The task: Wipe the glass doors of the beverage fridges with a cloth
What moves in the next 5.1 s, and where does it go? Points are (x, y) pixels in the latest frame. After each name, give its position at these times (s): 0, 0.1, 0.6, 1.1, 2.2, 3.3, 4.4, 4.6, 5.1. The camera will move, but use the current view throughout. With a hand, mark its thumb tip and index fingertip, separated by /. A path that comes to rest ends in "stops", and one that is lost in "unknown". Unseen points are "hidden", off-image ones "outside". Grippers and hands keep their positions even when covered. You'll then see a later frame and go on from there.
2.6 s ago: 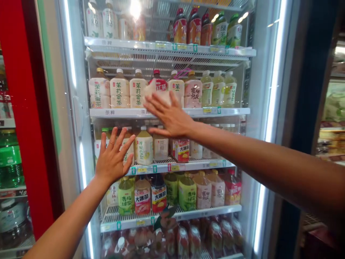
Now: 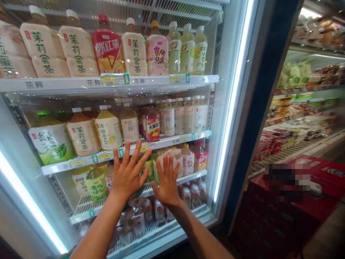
white wiping cloth: (169, 161) (168, 145) (176, 140) (175, 158) (183, 155) (218, 145) (205, 152) (191, 154) (159, 190)
right hand: (150, 183)/(158, 164) (147, 169)/(157, 148) (157, 165)/(165, 146) (156, 178)/(164, 161) (165, 172)/(175, 154) (199, 148)/(212, 135) (188, 158)/(199, 144) (178, 163)/(191, 149) (145, 198)/(150, 182)

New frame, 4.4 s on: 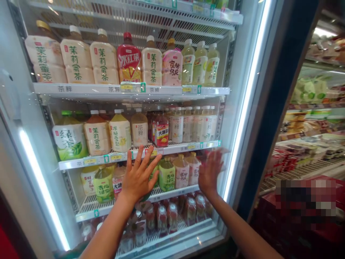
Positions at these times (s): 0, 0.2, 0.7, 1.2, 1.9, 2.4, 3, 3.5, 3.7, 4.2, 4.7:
white wiping cloth: (215, 160) (200, 161) (166, 194) (139, 190) (132, 200) (138, 206) (178, 178) (184, 179) (145, 199) (129, 183) (125, 174)
left hand: (157, 170)/(161, 154) (157, 170)/(161, 154) (133, 189)/(128, 174) (105, 197)/(92, 181) (106, 203)/(95, 185) (105, 205)/(97, 189) (124, 202)/(120, 186) unknown
right hand: (196, 165)/(208, 152) (187, 169)/(201, 156) (151, 201)/(158, 185) (123, 202)/(129, 184) (110, 228)/(119, 197) (125, 231)/(128, 204) (155, 195)/(166, 178) (164, 188)/(177, 174) (132, 221)/(138, 194) (123, 206)/(113, 186) (162, 157)/(155, 138)

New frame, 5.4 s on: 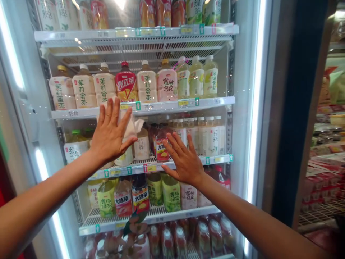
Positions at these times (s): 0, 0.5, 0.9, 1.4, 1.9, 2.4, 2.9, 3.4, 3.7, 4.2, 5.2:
white wiping cloth: (124, 125) (138, 137) (134, 140) (126, 158) (120, 156) (114, 157) (97, 156) (95, 159) (111, 200) (126, 200) (139, 202)
left hand: (138, 144)/(134, 116) (145, 148)/(153, 128) (144, 153)/(149, 132) (137, 174)/(137, 154) (132, 174)/(133, 157) (126, 173)/(127, 155) (113, 174)/(112, 157) (108, 175)/(105, 156) (116, 205)/(122, 189) (129, 208)/(138, 192) (142, 208)/(153, 194)

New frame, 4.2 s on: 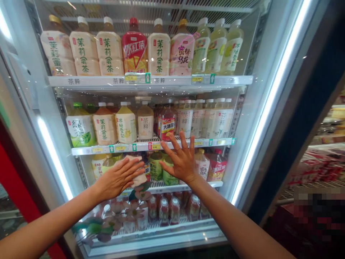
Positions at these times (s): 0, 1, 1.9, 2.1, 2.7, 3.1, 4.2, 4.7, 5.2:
white wiping cloth: (134, 171) (146, 173) (112, 157) (102, 137) (79, 115) (153, 129) (181, 96) (168, 139) (167, 160)
left hand: (136, 178)/(146, 165) (148, 179)/(159, 167) (122, 161)/(123, 143) (113, 154)/(114, 135) (99, 136)/(92, 112) (161, 142)/(163, 117) (147, 125)/(149, 98) (139, 150)/(139, 132) (138, 153)/(138, 136)
right hand: (159, 160)/(162, 142) (160, 160)/(162, 141) (160, 160)/(164, 141) (160, 159)/(164, 141) (160, 159)/(164, 141) (159, 159)/(167, 137) (158, 128)/(164, 92) (144, 161)/(157, 137) (147, 171)/(157, 153)

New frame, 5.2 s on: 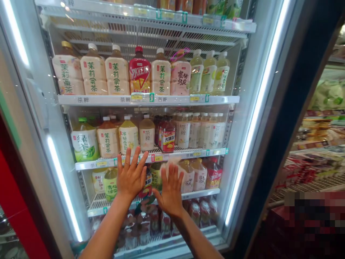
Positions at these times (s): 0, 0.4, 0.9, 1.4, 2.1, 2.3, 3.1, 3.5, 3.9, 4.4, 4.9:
white wiping cloth: (172, 173) (170, 188) (173, 195) (183, 189) (197, 167) (198, 136) (164, 197) (161, 181) (164, 155) (189, 160) (216, 152)
left hand: (145, 167)/(147, 152) (145, 167)/(147, 152) (144, 167)/(147, 153) (144, 167)/(148, 153) (144, 165)/(148, 152) (145, 166)/(148, 152) (144, 166)/(147, 153) (143, 166)/(147, 153) (143, 166)/(147, 153) (143, 166)/(147, 153) (160, 173)/(168, 158)
right hand: (153, 184)/(163, 167) (150, 193)/(160, 175) (153, 197)/(164, 180) (162, 194)/(174, 177) (172, 179)/(187, 163) (174, 153)/(190, 136) (148, 205)/(155, 187) (146, 201)/(153, 180) (145, 177)/(154, 156) (168, 175)/(181, 158) (196, 164)/(211, 150)

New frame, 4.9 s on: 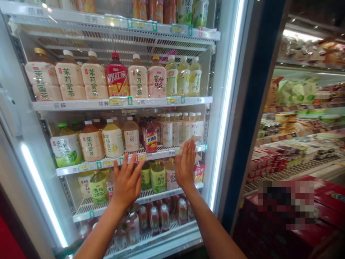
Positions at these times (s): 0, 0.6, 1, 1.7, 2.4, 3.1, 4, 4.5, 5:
white wiping cloth: (189, 149) (193, 165) (190, 143) (180, 195) (203, 164) (162, 170) (109, 158) (121, 170) (122, 181)
left hand: (139, 172)/(143, 158) (169, 174)/(176, 160) (168, 173)/(175, 160) (171, 173)/(175, 160) (171, 173)/(175, 160) (129, 188)/(130, 174) (97, 192)/(86, 181) (96, 192)/(85, 181) unknown
right hand: (173, 161)/(185, 148) (179, 173)/(189, 161) (181, 158)/(185, 144) (172, 196)/(179, 184) (187, 173)/(198, 162) (151, 179)/(154, 165) (98, 179)/(96, 162) (106, 189)/(107, 171) (109, 198)/(110, 182)

